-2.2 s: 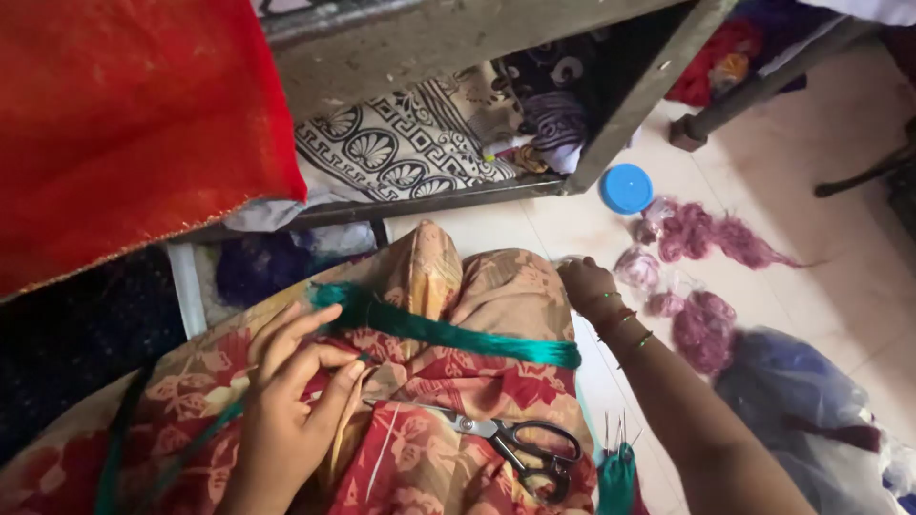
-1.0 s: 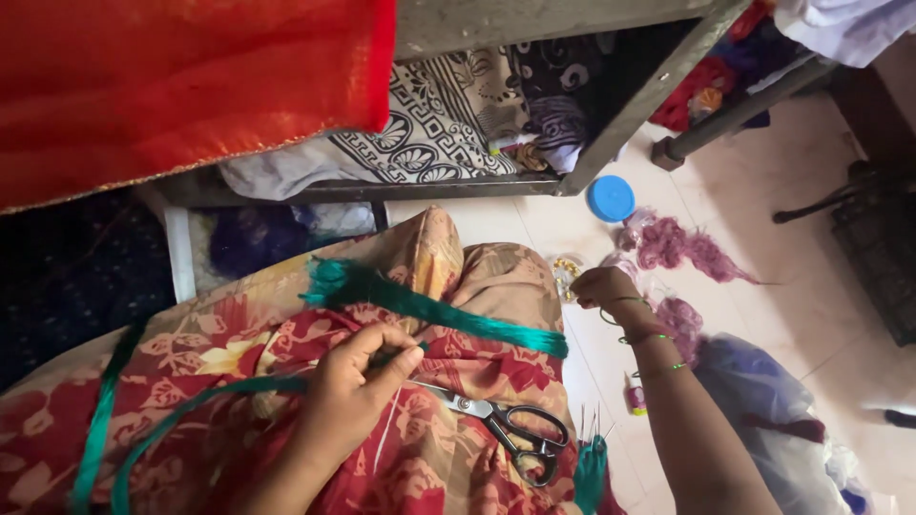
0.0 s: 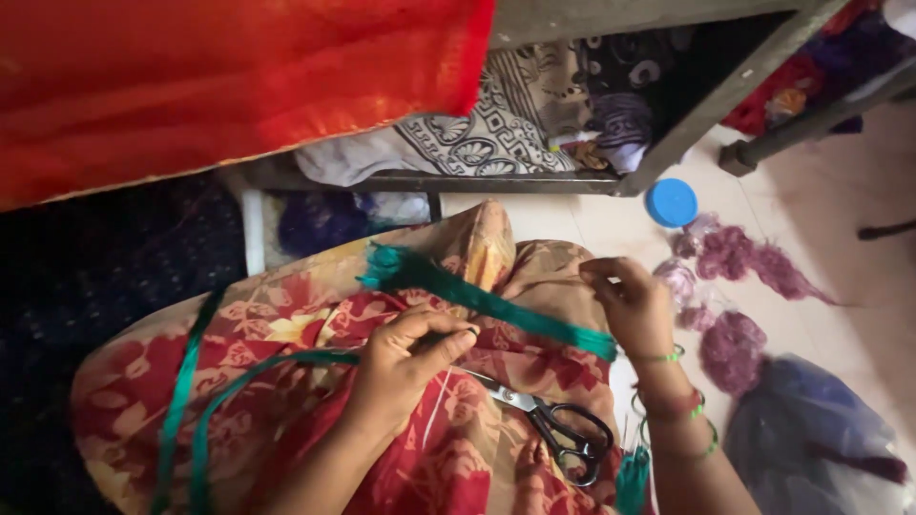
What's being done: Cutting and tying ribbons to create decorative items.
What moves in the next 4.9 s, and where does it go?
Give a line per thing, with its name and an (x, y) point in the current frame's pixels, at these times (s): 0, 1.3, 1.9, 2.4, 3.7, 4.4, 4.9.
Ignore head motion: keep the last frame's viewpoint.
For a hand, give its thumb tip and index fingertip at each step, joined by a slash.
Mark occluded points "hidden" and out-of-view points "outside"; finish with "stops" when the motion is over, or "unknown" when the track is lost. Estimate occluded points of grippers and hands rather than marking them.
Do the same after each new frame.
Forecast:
thin teal thread strand: (258, 370) (229, 397) (235, 390) (248, 383) (523, 338) (652, 487) hidden
thin teal thread strand: (183, 386) (183, 386) (183, 386) (183, 386) (183, 386) (183, 386) (225, 412)
thin metal needle: (598, 280) (464, 368) (467, 369) hidden (649, 361) hidden hidden
left hand: (467, 343)/(467, 337) (458, 372)/(457, 365) (462, 378)/(467, 371) (472, 378)/(475, 359) (399, 341)/(401, 319) (178, 351)/(176, 351) (250, 421)/(230, 426)
right hand: (591, 278)/(588, 268) (480, 387)/(474, 371) (480, 378)/(470, 367) (485, 345)/(480, 343) (680, 379)/(675, 366) (661, 396)/(665, 386) (516, 287)/(501, 270)

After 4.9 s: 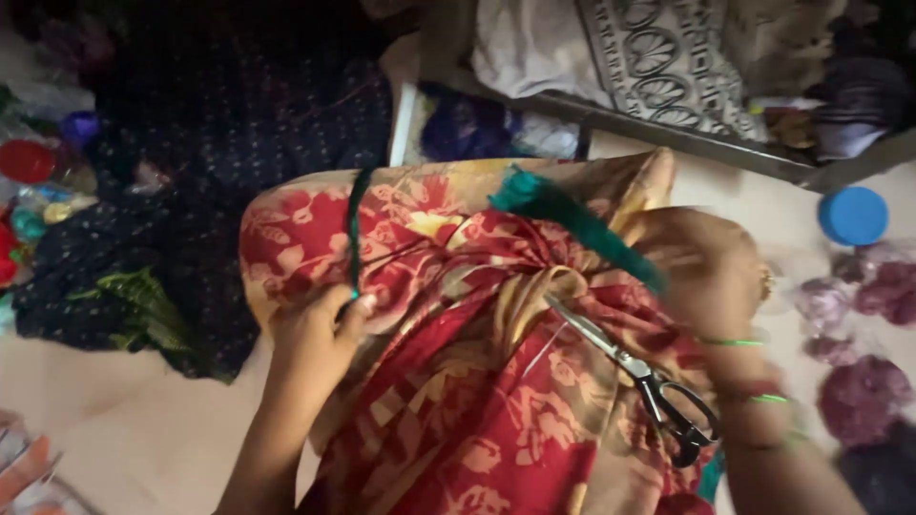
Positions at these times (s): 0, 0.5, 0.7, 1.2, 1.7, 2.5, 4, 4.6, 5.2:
black-handled scissors: (641, 375) (641, 375) (641, 375) (641, 375) (642, 378) (621, 370) (644, 356) stops
thin teal thread strand: (353, 279) (391, 291) (396, 279) (381, 266) (376, 272) (357, 274) (412, 261) (416, 249) (384, 270)
thin metal needle: hidden hidden hidden hidden hidden hidden hidden (787, 280) (725, 276)
left hand: (364, 298)/(345, 297) (301, 294)/(306, 310) (318, 267)/(308, 261) (596, 305)/(596, 288) (559, 273)/(554, 267) (536, 240)/(536, 244) (544, 246)/(544, 247) (549, 250)/(548, 249) (582, 275)/(581, 272)
right hand: (653, 252)/(645, 228) (550, 293)/(540, 295) (555, 295)/(548, 301) (600, 305)/(594, 311) (661, 442)/(646, 391) (637, 448)/(625, 407) (736, 260)/(738, 266) (813, 282)/(806, 278) (744, 282)/(750, 261)

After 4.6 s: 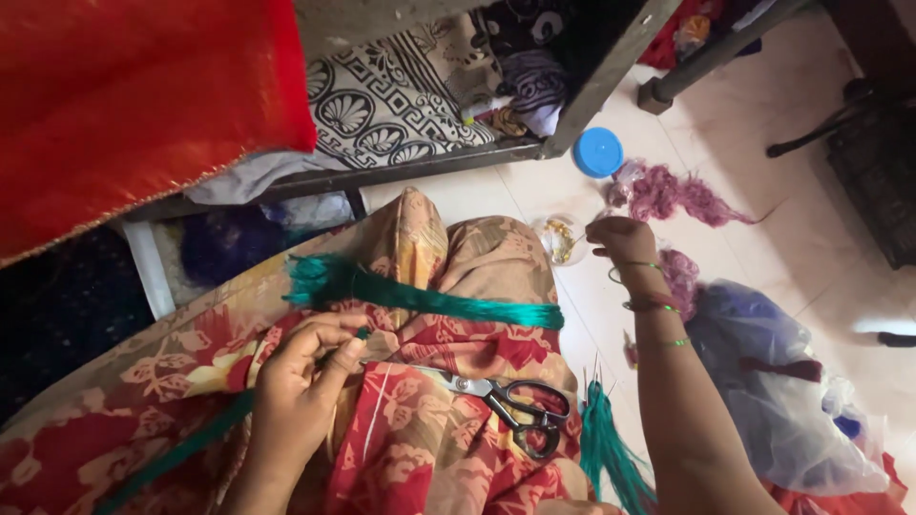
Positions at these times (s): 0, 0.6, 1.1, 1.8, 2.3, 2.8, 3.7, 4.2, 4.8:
thin teal thread strand: (200, 439) (178, 479) (150, 502) outside outside (144, 511) (147, 512) outside (144, 509)
thin metal needle: (580, 237) (515, 283) (397, 364) (383, 391) (389, 408) (388, 412) (390, 418) (384, 424) hidden
left hand: (355, 347)/(355, 345) (394, 356)/(394, 352) (385, 403)/(385, 400) (361, 408)/(355, 397) (361, 410)/(360, 395) (366, 408)/(365, 395) (375, 412)/(372, 403) (385, 433)/(377, 425) (397, 424)/(393, 414)
right hand: (595, 231)/(590, 229) (530, 281)/(524, 263) (408, 410)/(385, 374) (422, 389)/(400, 381) (410, 430)/(406, 412) (404, 435)/(405, 419) (404, 443)/(402, 423) (409, 438)/(401, 405) (396, 406)/(401, 405)

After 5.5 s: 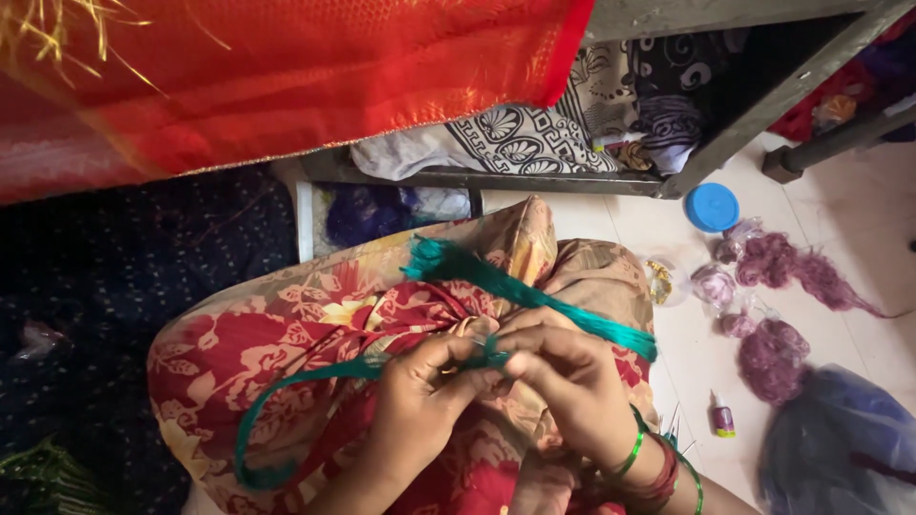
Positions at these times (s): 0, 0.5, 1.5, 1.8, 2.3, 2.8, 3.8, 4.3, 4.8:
thin teal thread strand: (298, 378) (327, 386) (375, 394) (581, 339) (507, 368) (520, 392) (501, 325) (485, 304) (491, 311)
left hand: (491, 370)/(490, 357) (493, 374)/(494, 363) (527, 389)/(527, 370) (503, 400)/(502, 395) (507, 393)/(513, 379) (515, 458)/(522, 436) (427, 360)/(433, 363) (465, 326)/(472, 342) (480, 315)/(474, 331)
right hand: (517, 355)/(500, 351) (520, 350)/(510, 356) (565, 357)/(560, 355) (758, 277)/(744, 258) (538, 373)/(525, 343) (547, 444)/(548, 429) (723, 252)/(721, 254) (496, 361)/(478, 358) (517, 373)/(500, 355)

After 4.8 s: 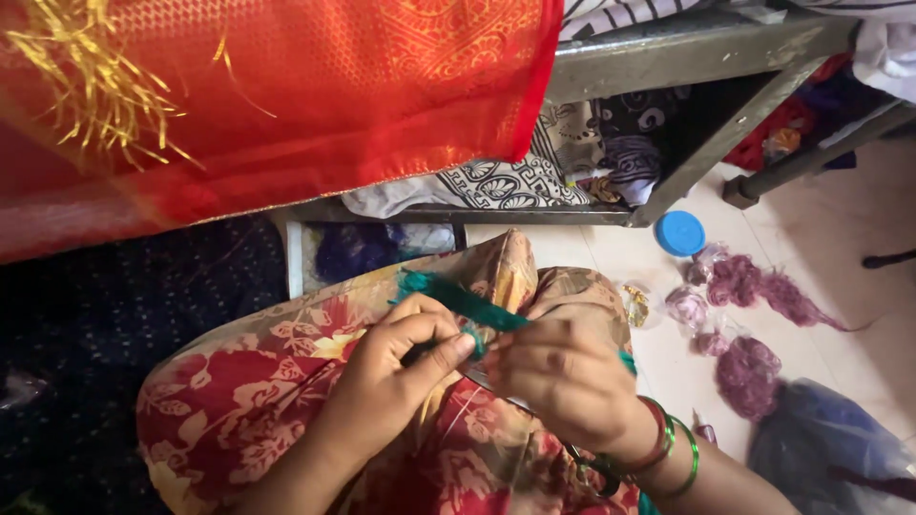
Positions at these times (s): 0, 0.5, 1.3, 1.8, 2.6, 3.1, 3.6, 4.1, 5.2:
thick teal thread bundle: (494, 315) (494, 315) (494, 315) (494, 315) (494, 315) (494, 315) (515, 324) (706, 301) (535, 359)
thin teal thread strand: (474, 340) (472, 374) (483, 362) (527, 334) (790, 482) outside hidden hidden hidden
left hand: (465, 345)/(459, 360) (425, 296)/(419, 277) (464, 346)/(458, 346) (524, 365)/(522, 354) (444, 306)/(444, 290) (410, 336)/(408, 321) (494, 351)/(510, 293) (559, 253)/(525, 277) (435, 246)/(438, 225)
right hand: (501, 398)/(483, 381) (520, 353)/(510, 361) (529, 337)/(529, 339) (569, 254)/(570, 250) (820, 514)/(816, 514) (652, 398)/(657, 389) (538, 345)/(537, 331) (549, 312)/(556, 288) (610, 287)/(601, 291)

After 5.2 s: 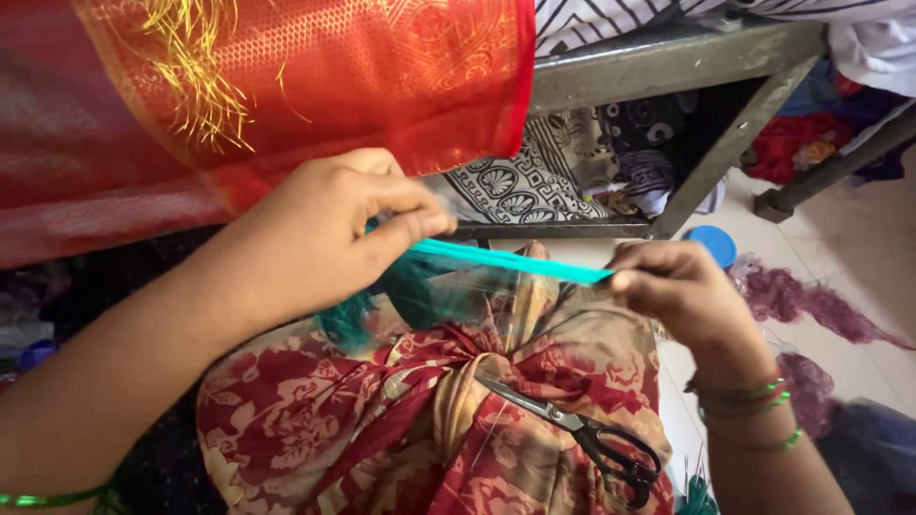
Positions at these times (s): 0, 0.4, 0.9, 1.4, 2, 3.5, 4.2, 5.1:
thick teal thread bundle: (451, 265) (447, 259) (492, 263) (483, 275) (499, 228) (512, 231) (520, 245) (546, 302)
left hand: (435, 241)/(439, 223) (462, 261)/(456, 253) (464, 238)/(458, 214) (429, 284)/(416, 270) (477, 209)/(455, 213) (479, 231)/(458, 238) (458, 272)/(456, 257) (487, 312)/(483, 317)
right hand: (617, 281)/(610, 286) (587, 264)/(575, 240) (507, 265)/(499, 255) (626, 280)/(619, 286) (457, 291)/(455, 217) (473, 290)/(475, 272) (575, 283)/(571, 283) (546, 329)/(534, 312)

